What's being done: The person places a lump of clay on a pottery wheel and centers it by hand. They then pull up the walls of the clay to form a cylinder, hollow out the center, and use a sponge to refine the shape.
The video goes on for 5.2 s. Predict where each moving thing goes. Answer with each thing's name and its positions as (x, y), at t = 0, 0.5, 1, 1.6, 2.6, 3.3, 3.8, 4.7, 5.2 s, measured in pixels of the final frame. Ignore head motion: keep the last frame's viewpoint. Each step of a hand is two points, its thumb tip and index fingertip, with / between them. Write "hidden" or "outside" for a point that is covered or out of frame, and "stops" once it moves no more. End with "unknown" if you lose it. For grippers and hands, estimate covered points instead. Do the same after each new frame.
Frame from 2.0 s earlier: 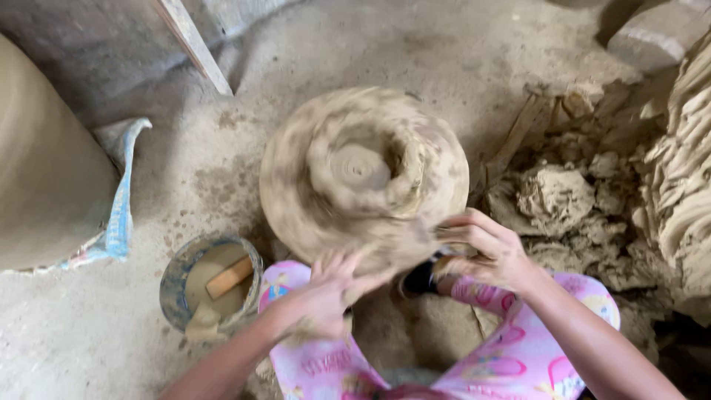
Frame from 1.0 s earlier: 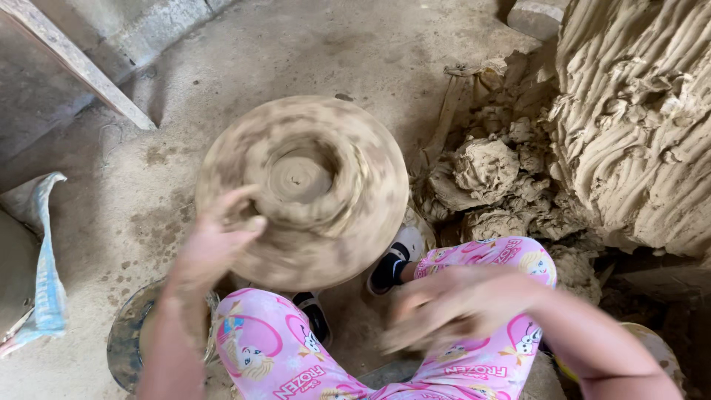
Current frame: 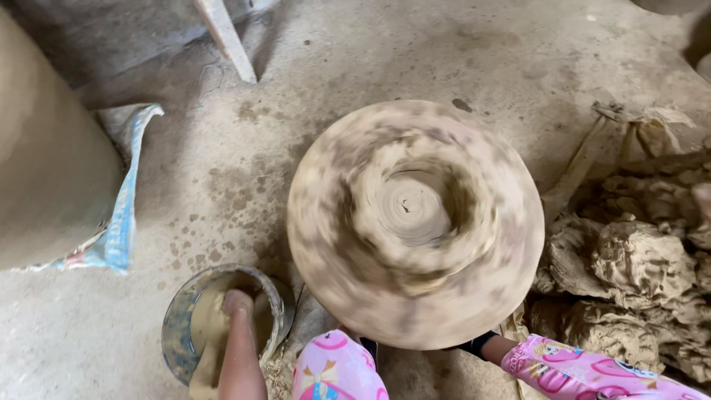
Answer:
round pottery wheel: (416, 224) (416, 224) (404, 231) (399, 228) (401, 228) (417, 233) (399, 227) (406, 219) (416, 230)
ring-shaped clay pot: (422, 208) (422, 208) (422, 208) (408, 211) (416, 212) (403, 208) (407, 210) (408, 203) (403, 212)
left hand: (239, 287)/(243, 302) (228, 279)/(236, 289) (330, 185)/(326, 213) (344, 187)/(352, 211) (351, 201)/(356, 228) (460, 275)/(479, 250) (386, 147)/(358, 150) (362, 151)/(347, 167) (364, 155)/(352, 169)
right hand: (579, 233)/(600, 226) (575, 233)/(601, 223) (506, 260)/(500, 288) outside/(395, 390) outside/(393, 385) (490, 325)/(473, 288) (526, 183)/(510, 199) (491, 293)/(484, 286) (542, 140)/(524, 151)

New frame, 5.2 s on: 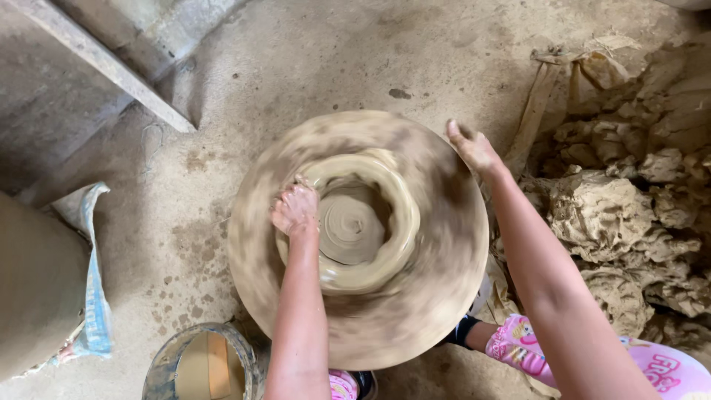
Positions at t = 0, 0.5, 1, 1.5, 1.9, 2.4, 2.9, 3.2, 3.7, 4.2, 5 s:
right hand: (453, 116)/(450, 128) (400, 336)/(386, 331) (469, 161)/(469, 194) (414, 251)/(402, 241) (466, 205)/(467, 208) (424, 160)/(429, 142) (401, 355)/(394, 350) (417, 192)/(410, 173) (392, 350)/(390, 334) (459, 125)/(469, 133) (462, 123)/(469, 129)

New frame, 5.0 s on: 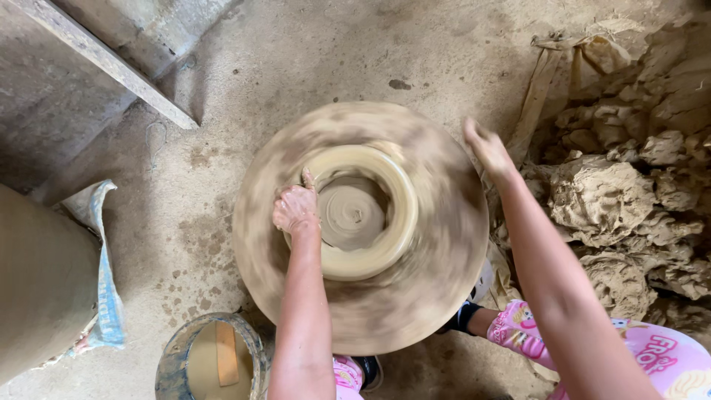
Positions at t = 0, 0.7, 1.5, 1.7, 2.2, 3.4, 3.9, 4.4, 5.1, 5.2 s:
left hand: (310, 171)/(295, 199) (314, 170)/(292, 197) (322, 192)/(301, 163) (324, 194)/(300, 163) (324, 193)/(298, 166) (323, 189)/(299, 167) (322, 191)/(297, 169) (320, 192)/(301, 169) (318, 197)/(300, 167) (318, 195)/(299, 163)
right hand: (464, 116)/(472, 121) (454, 110)/(474, 108) (442, 218)/(430, 202) (444, 118)/(451, 110) (408, 311)/(397, 284) (431, 295)/(450, 276) (458, 107)/(459, 109) (411, 333)/(393, 307) (388, 377)/(383, 359) (407, 348)/(390, 330)

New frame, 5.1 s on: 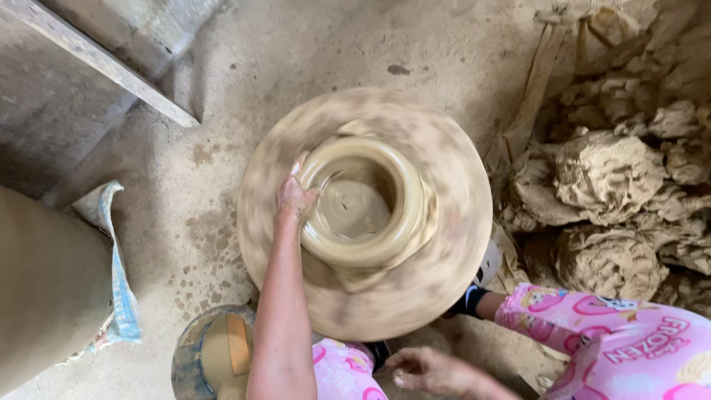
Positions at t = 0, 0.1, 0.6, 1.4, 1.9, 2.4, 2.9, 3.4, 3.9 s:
ring-shaped clay pot: (359, 203) (357, 203) (352, 203) (355, 203) (357, 206) (358, 202) (348, 200) (354, 203) (347, 216)
left hand: (318, 193)/(299, 164) (318, 191)/(298, 160) (318, 195)/(295, 162) (318, 197)/(286, 156) (317, 204)/(278, 156) (322, 183)/(307, 154) (351, 213)/(336, 196) (371, 227)/(362, 213) (358, 92)/(332, 62)
right hand: (394, 370)/(389, 352) (410, 343)/(393, 325) (471, 227)/(468, 219) (468, 241)/(476, 243) (475, 309)/(457, 270) (480, 317)/(457, 257) (448, 319)/(432, 259) (426, 310)/(423, 256) (400, 304)/(394, 252)

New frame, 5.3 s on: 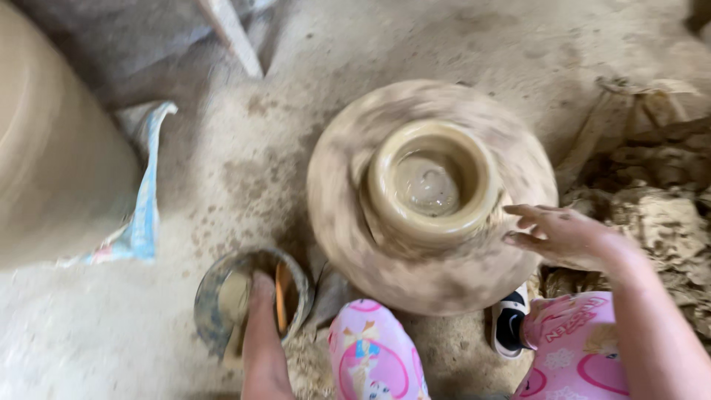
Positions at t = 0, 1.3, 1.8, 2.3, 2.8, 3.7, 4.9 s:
muddy blue-edged cloth: hidden (226, 334) (226, 334) (185, 314) (253, 295) (251, 280) (208, 288)
left hand: (274, 274)/(266, 272) (274, 319)/(248, 309) (254, 337)/(254, 330) (154, 306)/(154, 287) (271, 282)/(260, 282) (267, 280)/(264, 280) (237, 284)/(236, 276)
right hand: (506, 242)/(504, 210) (502, 231)/(499, 199) (495, 230)/(495, 199) (504, 222)/(503, 196) (517, 217)/(518, 193) (459, 225)/(450, 194) (198, 299)/(190, 285)

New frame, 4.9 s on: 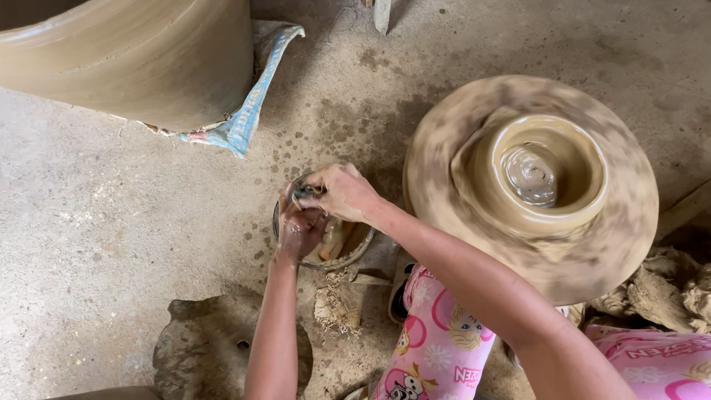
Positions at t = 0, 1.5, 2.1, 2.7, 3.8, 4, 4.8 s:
round pottery wheel: (531, 191) (531, 191) (531, 191) (501, 199) (466, 208) (496, 204) (479, 206)
ring-shaped clay pot: (539, 177) (539, 177) (539, 177) (474, 191) (483, 197) stops
muddy blue-edged cloth: (310, 202) (343, 194) (464, 139) (479, 159) (476, 159) (477, 161) (484, 155)
left hand: (332, 210)/(333, 203) (332, 222)/(328, 206) (467, 104)/(479, 56) (498, 162)/(503, 125) (480, 166)/(466, 130) (478, 163)/(470, 131) (482, 158)/(476, 129)
right hand: (303, 206)/(300, 193) (337, 173)/(343, 165) (623, 165)/(636, 137) (643, 221)/(656, 206) (435, 351)/(441, 359) (579, 277)/(565, 283) (476, 318)/(475, 307)

